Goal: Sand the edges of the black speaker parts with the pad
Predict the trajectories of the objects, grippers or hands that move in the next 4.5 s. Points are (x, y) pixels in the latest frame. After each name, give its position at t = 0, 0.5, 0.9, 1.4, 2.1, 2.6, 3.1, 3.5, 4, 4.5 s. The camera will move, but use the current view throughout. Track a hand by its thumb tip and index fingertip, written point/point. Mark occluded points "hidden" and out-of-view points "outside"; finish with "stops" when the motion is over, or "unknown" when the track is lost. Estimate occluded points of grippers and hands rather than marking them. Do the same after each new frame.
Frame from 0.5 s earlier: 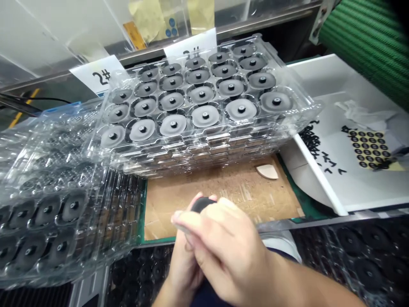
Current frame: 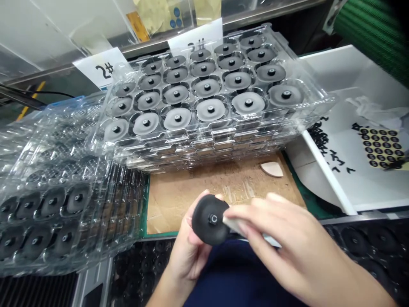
black speaker cone part: (212, 220) (210, 218) (209, 216) (219, 232) (211, 229) (216, 218) (210, 214) (210, 221) (214, 225) (219, 241)
off-white sanding pad: (238, 226) (238, 228) (238, 229) (221, 219) (236, 271) (260, 215) (203, 227) (234, 188) (248, 209) hidden
right hand: (236, 225)/(216, 222) (217, 215)/(201, 224) (235, 213)/(228, 212) (227, 215)/(207, 224) (240, 260)/(224, 263) (254, 215)/(240, 203) (221, 233)/(201, 227) (239, 189)/(227, 184) (249, 210)/(241, 199) (236, 218)/(216, 212)

